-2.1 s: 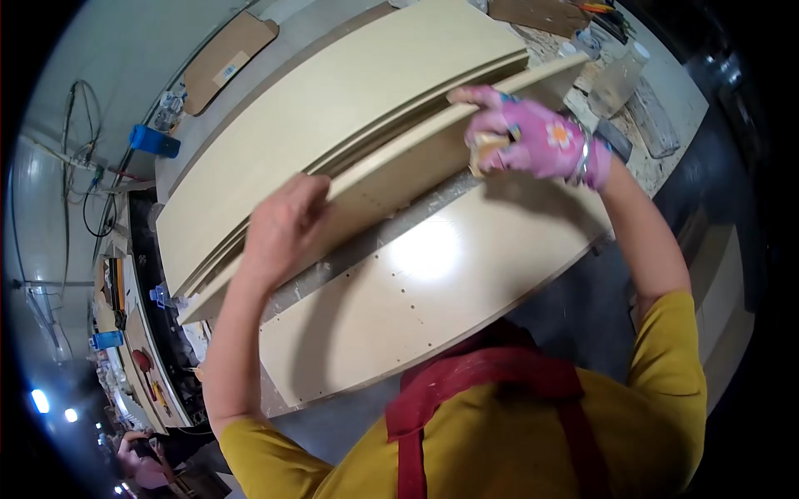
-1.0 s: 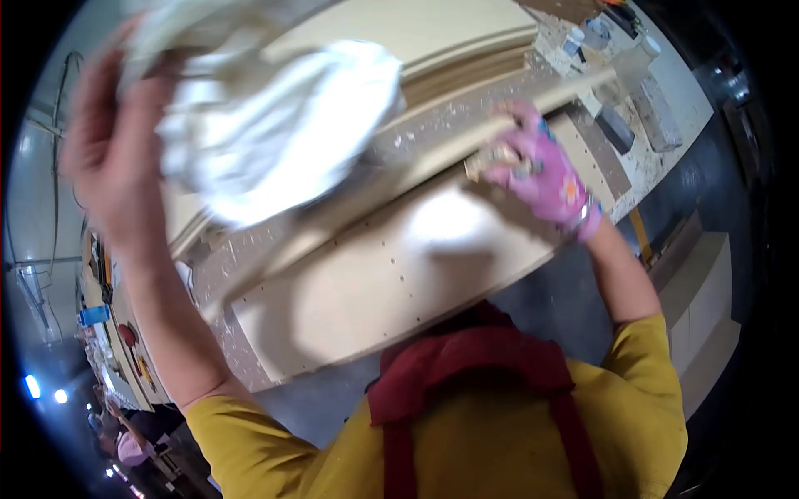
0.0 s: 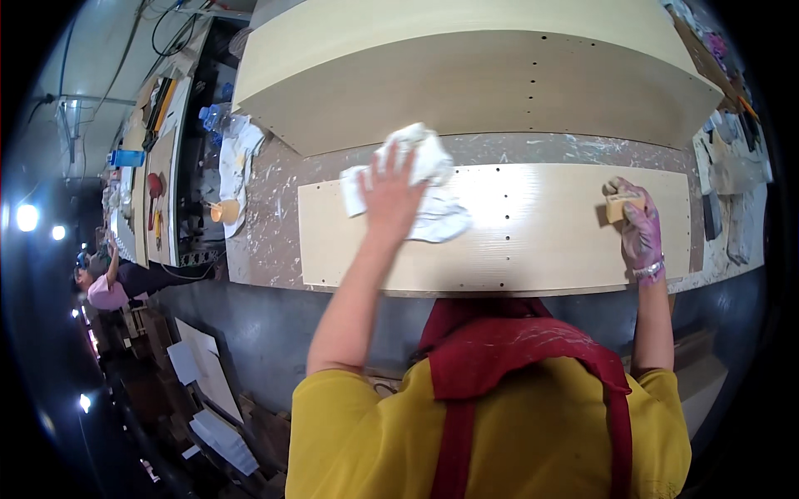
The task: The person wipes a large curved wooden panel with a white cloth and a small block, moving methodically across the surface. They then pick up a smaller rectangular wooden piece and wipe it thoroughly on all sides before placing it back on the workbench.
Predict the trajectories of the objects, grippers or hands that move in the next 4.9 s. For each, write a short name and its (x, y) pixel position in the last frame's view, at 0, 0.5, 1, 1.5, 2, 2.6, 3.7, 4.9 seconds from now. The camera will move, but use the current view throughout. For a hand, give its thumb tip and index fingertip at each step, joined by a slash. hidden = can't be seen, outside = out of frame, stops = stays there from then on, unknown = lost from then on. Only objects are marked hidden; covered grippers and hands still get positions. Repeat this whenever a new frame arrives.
white wiping cloth: (418, 181) (354, 204) (351, 227) (358, 229) (357, 227) (378, 219) (360, 181) (319, 262)
small yellow sanding block: (623, 206) (632, 195) (365, 154) (323, 170) (336, 168) (489, 137) (602, 192) (629, 206)
left hand: (424, 182)/(410, 150) (350, 212)/(337, 197) (358, 243)/(343, 226) (370, 254)/(354, 228) (369, 255)/(353, 227) (390, 249)/(382, 212) (361, 213)/(346, 190) (330, 276)/(318, 268)
right hand: (628, 206)/(622, 185) (636, 193)/(629, 177) (367, 164)/(370, 148) (327, 180)/(331, 164) (335, 178)/(332, 162) (479, 131)/(491, 122) (620, 185)/(602, 175) (642, 199)/(627, 186)

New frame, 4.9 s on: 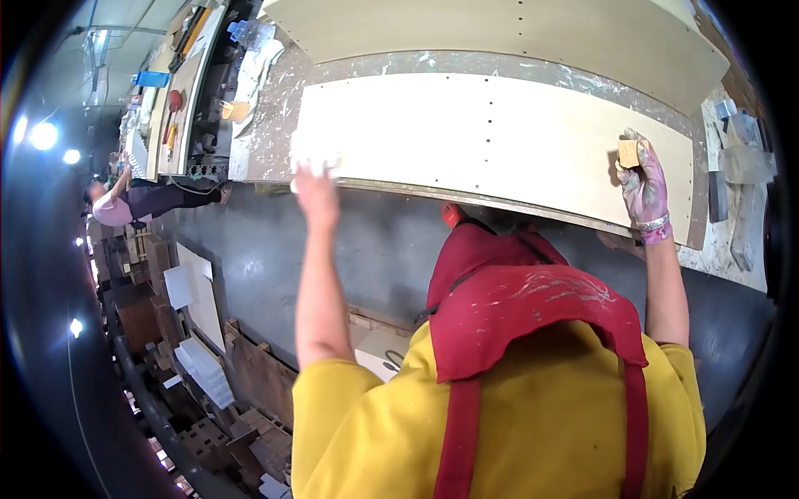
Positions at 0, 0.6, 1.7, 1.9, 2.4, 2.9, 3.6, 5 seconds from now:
white wiping cloth: (316, 156) (295, 165) (455, 196) (360, 151) (522, 210) (349, 124) (359, 123) (437, 122)
small yellow sanding block: (629, 153) (634, 152) (630, 149) (669, 179) (670, 184) (519, 199) (438, 189) (602, 195)
left hand: (323, 170)/(314, 163) (304, 185)/(291, 167) (446, 217)/(466, 194) (354, 180)/(350, 153) (513, 230)/(536, 208) (351, 126)/(340, 117) (358, 123)/(348, 114) (438, 155)/(438, 129)
right hand: (643, 148)/(629, 133) (648, 149)/(637, 132) (644, 146)/(635, 133) (683, 178)/(674, 162) (684, 183)/(673, 166) (512, 207)/(516, 182) (436, 194)/(432, 176) (621, 191)/(606, 177)

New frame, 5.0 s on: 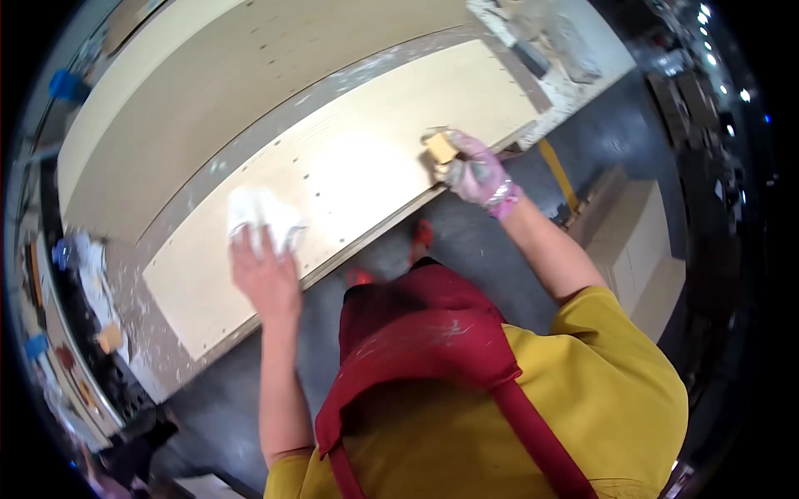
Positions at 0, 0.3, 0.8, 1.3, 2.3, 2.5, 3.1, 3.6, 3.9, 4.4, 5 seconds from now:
white wiping cloth: (263, 218) (372, 205) (382, 169) (336, 104) (261, 209) (369, 221) (362, 195) (481, 153) (534, 125) (511, 132) (518, 127)
small yellow sanding block: (441, 148) (505, 136) (521, 150) (444, 171) (510, 104) (497, 92) (528, 82) (516, 91) (528, 79) (537, 106) (545, 114)
left hand: (287, 246)/(269, 224) (358, 223)/(360, 190) (382, 208)/(375, 164) (342, 140)/(334, 114) (266, 229)/(250, 214) (368, 249)/(364, 223) (361, 217)/(349, 196) (473, 165)/(476, 157) (523, 133)/(529, 127) (500, 146)/(510, 129) (507, 137)/(517, 122)
right hand: (452, 131)/(431, 132) (521, 124)/(497, 119) (524, 142)/(514, 132) (452, 182)/(441, 167) (510, 96)/(497, 89) (497, 84)/(486, 79) (538, 77)/(527, 70) (523, 84)/(510, 74) (539, 76)/(527, 69) (548, 102)/(539, 101) (557, 109)/(547, 106)

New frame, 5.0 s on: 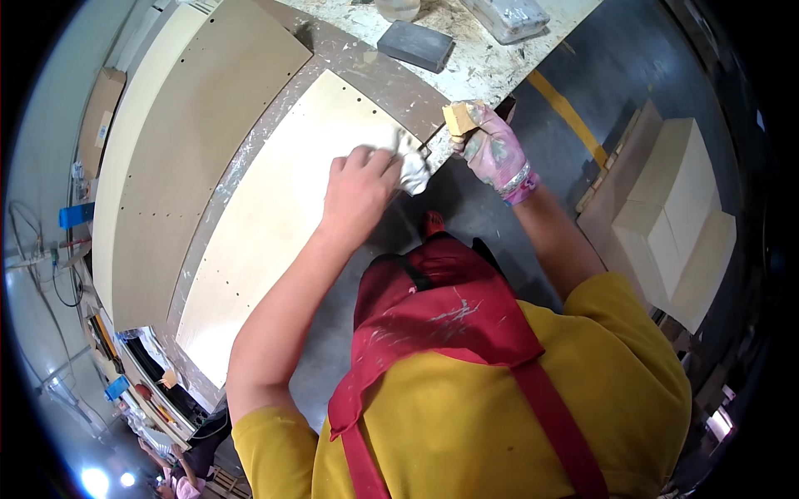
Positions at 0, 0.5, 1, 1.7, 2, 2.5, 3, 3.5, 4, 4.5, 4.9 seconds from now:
white wiping cloth: (404, 165) (263, 189) (268, 184) (451, 154) (301, 309) (239, 382) (255, 390) (230, 423) (168, 359) (189, 360) (183, 358)
small yellow sanding block: (459, 119) (433, 155) (412, 162) (513, 114) (446, 107) (447, 120) (451, 128) (480, 55) outside (327, 12) (334, 74)
long wooden panel with drilled holes: (256, 243) (256, 243) (256, 243) (256, 243) (256, 243) (271, 252) (283, 253) (263, 286) (217, 216) (252, 227) (273, 240)
left hand: (390, 185)/(399, 160) (271, 204)/(259, 189) (279, 202)/(263, 185) (456, 174)/(453, 164) (290, 309)/(278, 303) (229, 388)/(221, 381) (238, 392)/(233, 382) (211, 424)/(208, 412) (150, 356)/(152, 344) (166, 357)/(169, 350) (164, 359)/(162, 353)
right hand: (476, 105)/(461, 104) (421, 160)/(428, 140) (410, 168)/(409, 157) (515, 103)/(512, 88) (455, 94)/(444, 81) (450, 103)/(441, 92) (453, 114)/(448, 104) (496, 34)/(462, 39) outside outside (331, 58)/(336, 54)

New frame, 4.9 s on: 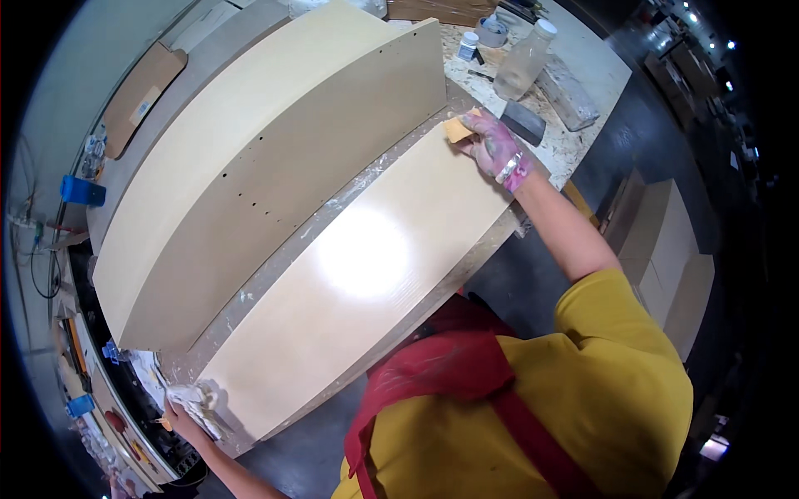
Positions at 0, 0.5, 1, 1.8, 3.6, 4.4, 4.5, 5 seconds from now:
white wiping cloth: (196, 404) (355, 253) (356, 255) (378, 203) (360, 202) (374, 195) (374, 194) (237, 321)
small yellow sanding block: (459, 127) (456, 111) (460, 130) (528, 171) (536, 204) (488, 247) (430, 302) (440, 296)
left hand: (173, 401)/(167, 394) (370, 245)/(357, 243) (357, 246)/(349, 246) (368, 183)/(359, 186) (367, 204)/(347, 188) (379, 197)/(361, 178) (380, 195)/(363, 178) (241, 328)/(225, 313)
right hand: (466, 113)/(461, 111) (449, 111)/(451, 106) (455, 136)/(451, 127) (522, 171)/(517, 165) (536, 201)/(533, 192) (480, 261)/(483, 247) (428, 311)/(425, 298) (441, 303)/(436, 297)

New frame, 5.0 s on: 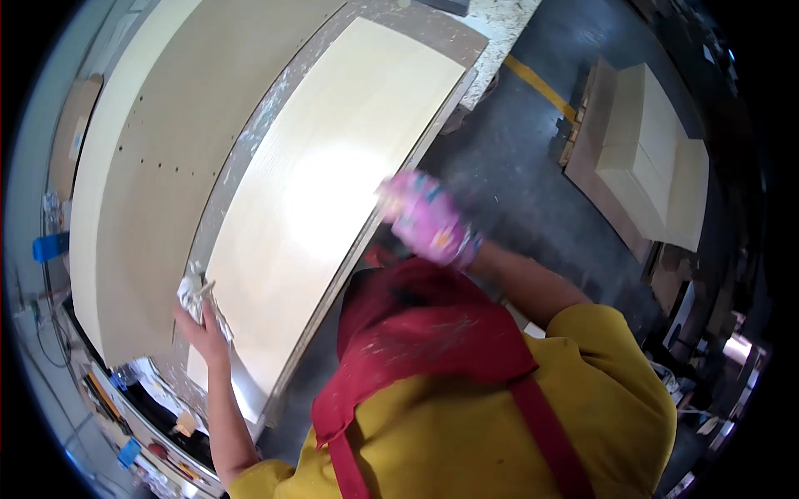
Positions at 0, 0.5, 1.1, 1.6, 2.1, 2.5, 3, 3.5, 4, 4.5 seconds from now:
white wiping cloth: (197, 294) (196, 288) (198, 282) (202, 354) (198, 370) (232, 366) (285, 357) (271, 356) (264, 376) (253, 359)
small yellow sanding block: (387, 200) (369, 230) (299, 348) (291, 364) (262, 424) (232, 421) (259, 430) (200, 385) (181, 362) (186, 322)
left hand: (202, 300)/(184, 290) (202, 292)/(181, 284) (201, 285)/(183, 275) (205, 361)/(188, 342) (199, 372)/(187, 357) (293, 349)/(279, 332) (283, 355)/(266, 344) (282, 362)/(255, 355) (261, 366)/(237, 358) (261, 364)/(238, 353)
right hand: (391, 208)/(382, 201) (374, 247)/(361, 232) (303, 356)/(300, 350) (293, 370)/(286, 356) (263, 432)/(257, 415) (236, 421)/(230, 419) (250, 425)/(248, 423) (202, 383)/(201, 386) (185, 365)/(178, 355) (193, 326)/(186, 320)

